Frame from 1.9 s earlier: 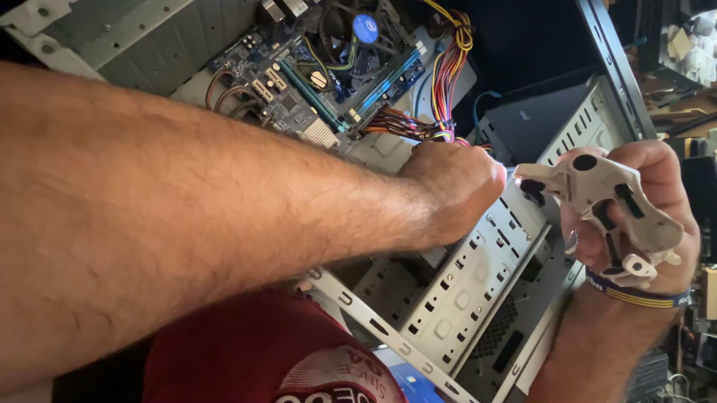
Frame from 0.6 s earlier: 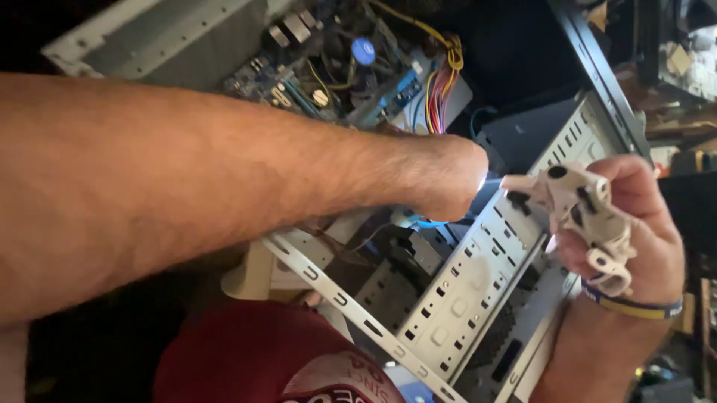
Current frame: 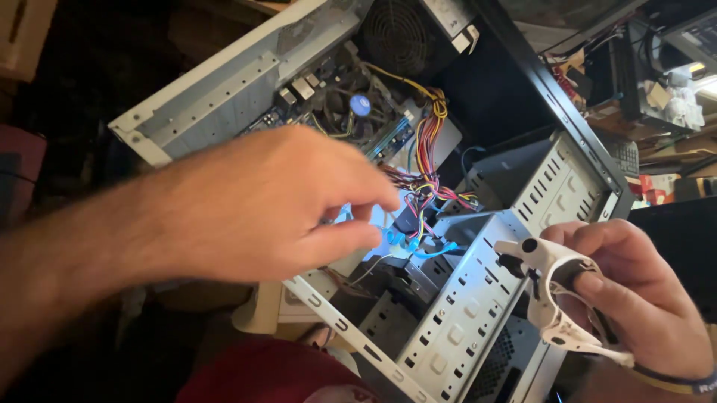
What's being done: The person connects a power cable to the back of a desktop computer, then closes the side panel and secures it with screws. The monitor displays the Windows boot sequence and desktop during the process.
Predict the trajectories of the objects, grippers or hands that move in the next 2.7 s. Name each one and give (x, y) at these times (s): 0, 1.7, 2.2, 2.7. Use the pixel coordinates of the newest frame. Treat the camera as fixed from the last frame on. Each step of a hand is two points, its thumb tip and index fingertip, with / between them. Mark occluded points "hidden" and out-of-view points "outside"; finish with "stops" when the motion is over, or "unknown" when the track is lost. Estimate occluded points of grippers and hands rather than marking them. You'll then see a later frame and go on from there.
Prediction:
white magnifier glasses with LED light: (557, 289) outside (559, 238) (553, 223)
right hand: (584, 277)/(572, 259) outside (572, 245)/(575, 238) (545, 236)/(543, 233)

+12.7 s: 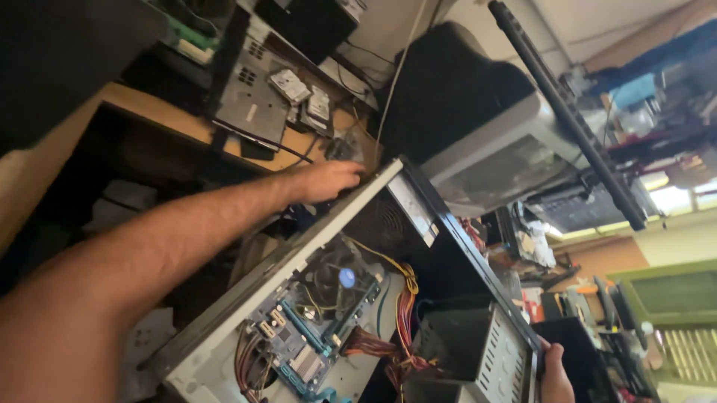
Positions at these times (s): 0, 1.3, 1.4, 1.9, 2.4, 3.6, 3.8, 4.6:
right hand: (560, 342)/(531, 336) outside outside outside outside outside/(574, 369) (531, 346)/(535, 316) (503, 305)/(499, 299)

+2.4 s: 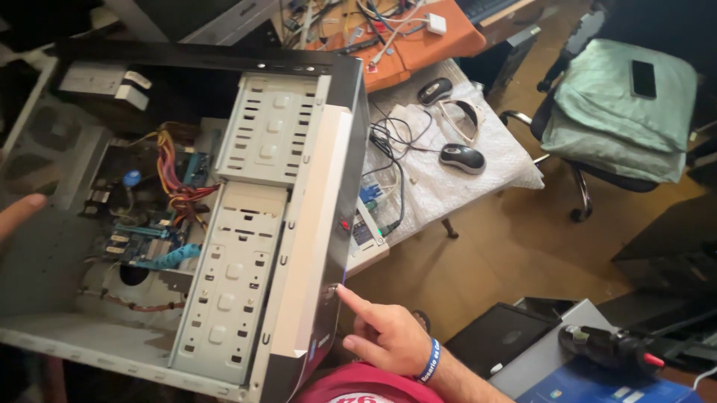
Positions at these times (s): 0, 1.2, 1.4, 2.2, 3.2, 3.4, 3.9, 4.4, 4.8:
left hand: (52, 196)/(38, 173) outside outside (8, 142)/outside (16, 145)/outside (18, 146)/outside stops
right hand: (348, 341)/(340, 289) (219, 112)/(232, 68) (201, 90)/(227, 46) (244, 63)/(273, 54) (239, 75)/(270, 49) stops

